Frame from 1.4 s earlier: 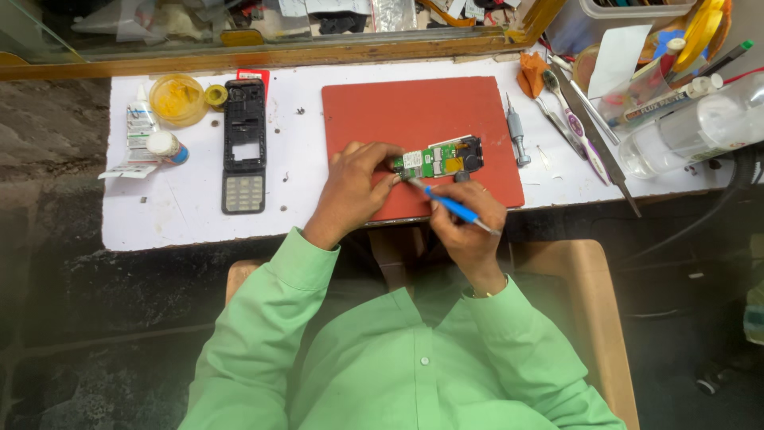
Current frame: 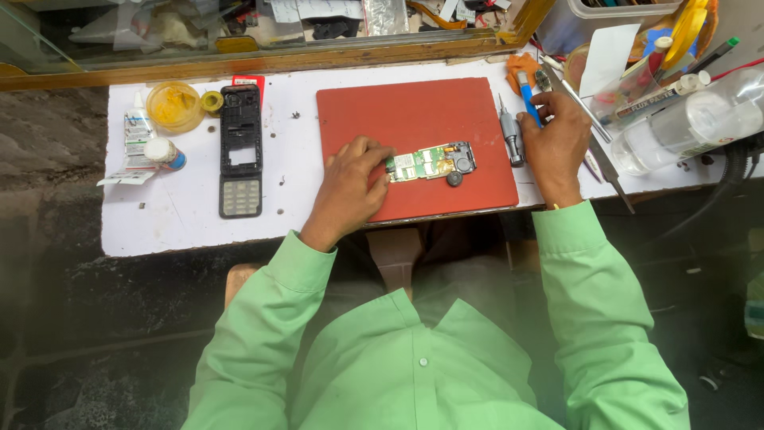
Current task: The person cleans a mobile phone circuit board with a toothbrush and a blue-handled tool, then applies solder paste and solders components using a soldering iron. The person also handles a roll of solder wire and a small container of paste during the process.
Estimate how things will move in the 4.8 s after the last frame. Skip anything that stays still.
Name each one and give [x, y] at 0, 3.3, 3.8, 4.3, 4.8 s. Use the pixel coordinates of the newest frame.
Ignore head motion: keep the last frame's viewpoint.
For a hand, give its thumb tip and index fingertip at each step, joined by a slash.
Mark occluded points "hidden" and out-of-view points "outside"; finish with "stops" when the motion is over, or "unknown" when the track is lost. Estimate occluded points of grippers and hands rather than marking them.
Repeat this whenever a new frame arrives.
blue-handled tool: [529, 102] hidden [518, 115] stops
left hand: [386, 179]/[392, 153] [386, 177]/[399, 157] [385, 177]/[398, 158] [391, 174]/[392, 151] [410, 185]/[409, 177]

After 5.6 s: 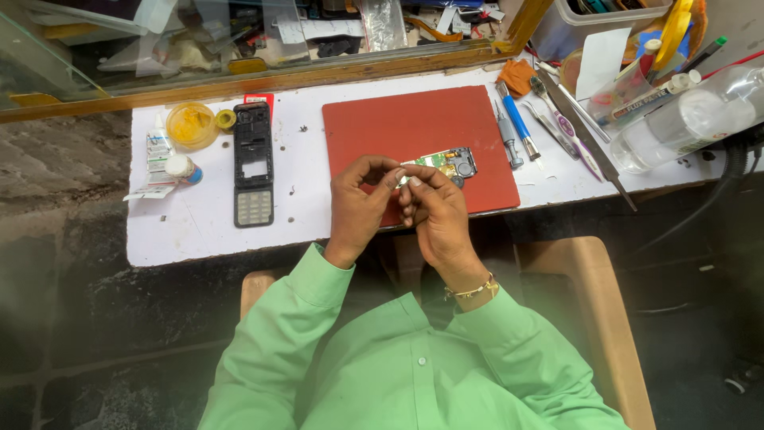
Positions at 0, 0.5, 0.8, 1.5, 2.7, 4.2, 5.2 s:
green phone circuit board: [439, 164] [439, 164] [439, 164] [439, 164] [426, 171] stops
left hand: [400, 173]/[398, 166] [398, 175]/[394, 171] [399, 181]/[395, 176] [400, 183]/[392, 183] [386, 174]/[380, 175] stops
right hand: [415, 180]/[406, 173] [418, 173]/[404, 170] [408, 174]/[403, 171] [409, 175]/[405, 180] [432, 188]/[429, 152] [432, 192]/[432, 163] [432, 192]/[430, 164]

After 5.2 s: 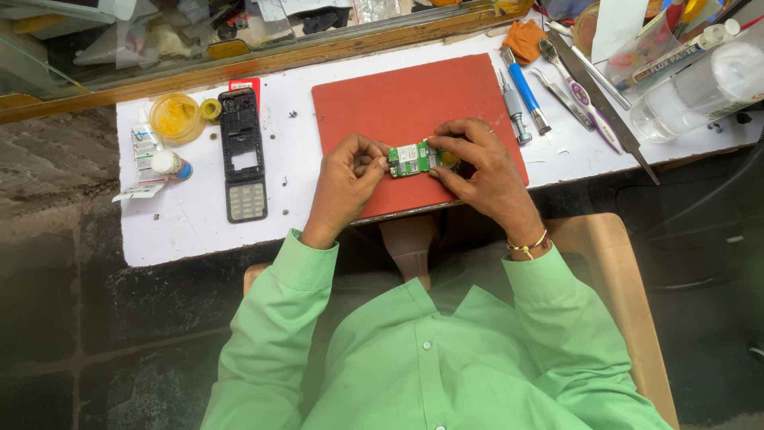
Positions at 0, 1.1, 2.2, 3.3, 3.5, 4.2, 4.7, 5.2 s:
green phone circuit board: [426, 156] [424, 155] [444, 160] stops
tiny wired component: [388, 165] [387, 162] [394, 172] [396, 162] [396, 160] [370, 143] [362, 136] [364, 137]
left hand: [383, 159]/[380, 158] [382, 160]/[378, 160] [390, 169]/[387, 169] [389, 159]/[387, 158] [391, 160]/[390, 158] [372, 145]/[365, 147] [357, 141]/[349, 145] [287, 177]/[280, 170]
right hand: [434, 173]/[431, 144] [433, 170]/[429, 148] [400, 170]/[396, 162] [408, 157]/[406, 145] [402, 158]/[402, 155] [419, 147]/[419, 149] [436, 154]/[433, 153] [552, 180]/[557, 176]

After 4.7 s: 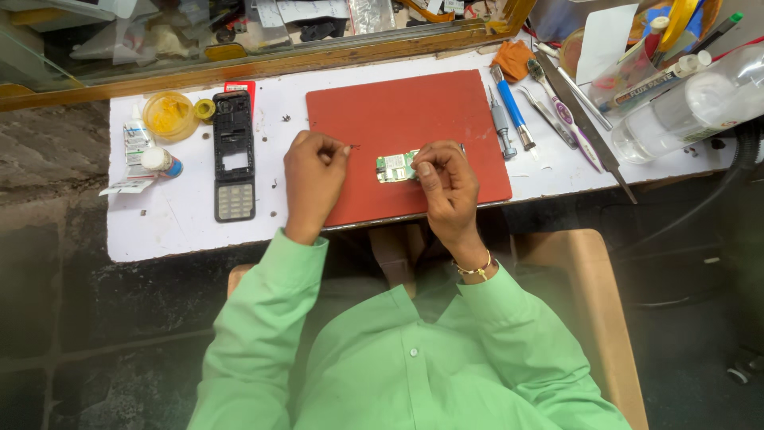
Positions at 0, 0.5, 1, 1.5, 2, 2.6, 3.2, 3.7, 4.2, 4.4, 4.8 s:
round container of yellow paste: [170, 116] [170, 116] [170, 116] [170, 116] [170, 116] [171, 113] [235, 114] [333, 136] [325, 130] [316, 125] [310, 124]
small thin metal blade: hidden hidden hidden hidden hidden [546, 187] [545, 176] [366, 148] [354, 137] [382, 145] [416, 180]
left hand: [348, 150]/[340, 154] [277, 182]/[270, 175] [197, 178]/[185, 173] [208, 179]/[197, 171] [199, 133]/[133, 97] [200, 127]/[140, 94] [278, 131]/[192, 86] [348, 162]/[308, 111] [346, 153]/[298, 108] [339, 147]/[288, 107] [335, 147]/[296, 115]
right hand: [422, 165]/[420, 164] [534, 195]/[538, 191] [541, 202]/[550, 184] [541, 185]/[541, 174] [540, 202]/[545, 185] [540, 200]/[544, 188] [546, 181]/[553, 178] [370, 155]/[371, 148] [367, 144]/[366, 138] [396, 147]/[396, 141] [424, 185]/[425, 178]

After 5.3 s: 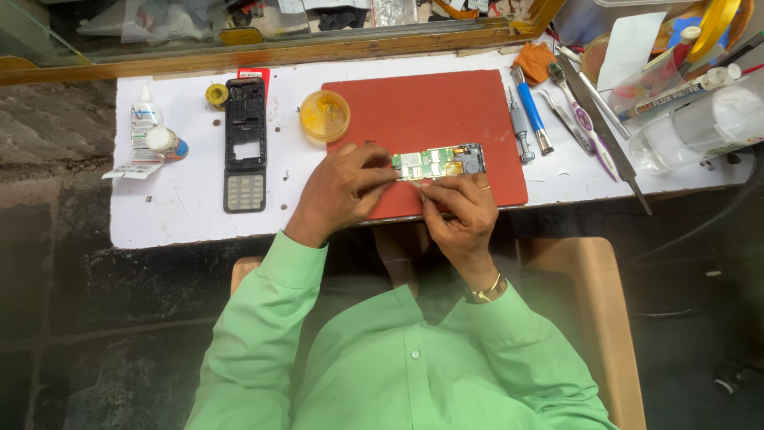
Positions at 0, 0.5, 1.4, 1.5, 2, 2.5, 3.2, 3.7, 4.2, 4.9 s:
tiny wired component: [370, 141] [370, 141] [370, 141] [370, 141] [370, 141] [370, 141] hidden hidden [395, 158] [396, 158]
small thin metal blade: [414, 183] [414, 181] [415, 181] [414, 181] [413, 182] [416, 184] [435, 179] [441, 177] [448, 162] [420, 155]
left hand: [385, 186]/[393, 176] [384, 186]/[392, 178] [385, 185]/[394, 177] [384, 185]/[393, 177] [384, 186]/[392, 178] [382, 185]/[392, 175] [364, 152]/[366, 139] [369, 149]/[369, 145] [387, 158]/[388, 158] [394, 160]/[390, 164]
right hand: [427, 193]/[426, 187] [425, 192]/[423, 186] [427, 190]/[424, 186] [426, 191]/[423, 186] [426, 191]/[424, 186] [429, 190]/[426, 183] [441, 185]/[443, 178] [449, 183]/[451, 175] [460, 167]/[462, 159] [429, 164]/[431, 158]

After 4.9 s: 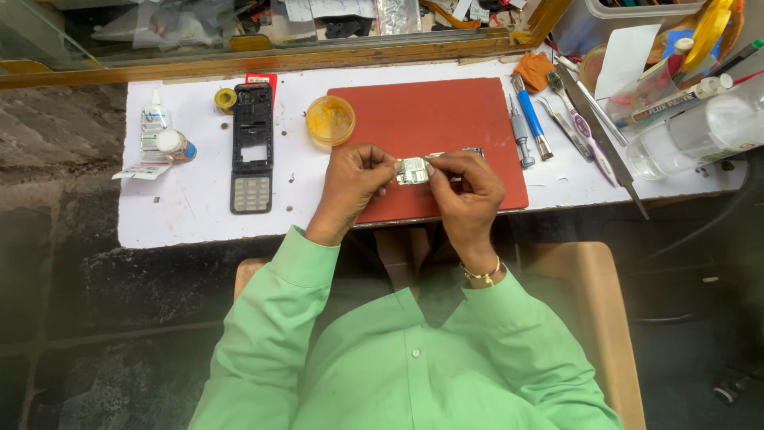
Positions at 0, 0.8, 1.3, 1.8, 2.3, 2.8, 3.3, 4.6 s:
small thin metal blade: [424, 160] [417, 166] [417, 164] [420, 162] [416, 164] [419, 163] [421, 168] [390, 115]
right hand: [432, 168]/[435, 162] [426, 174]/[426, 164] [427, 173]/[427, 163] [429, 171]/[431, 163] [428, 172]/[430, 166] [428, 171]/[431, 165] [428, 171]/[430, 165] [408, 114]/[405, 111]

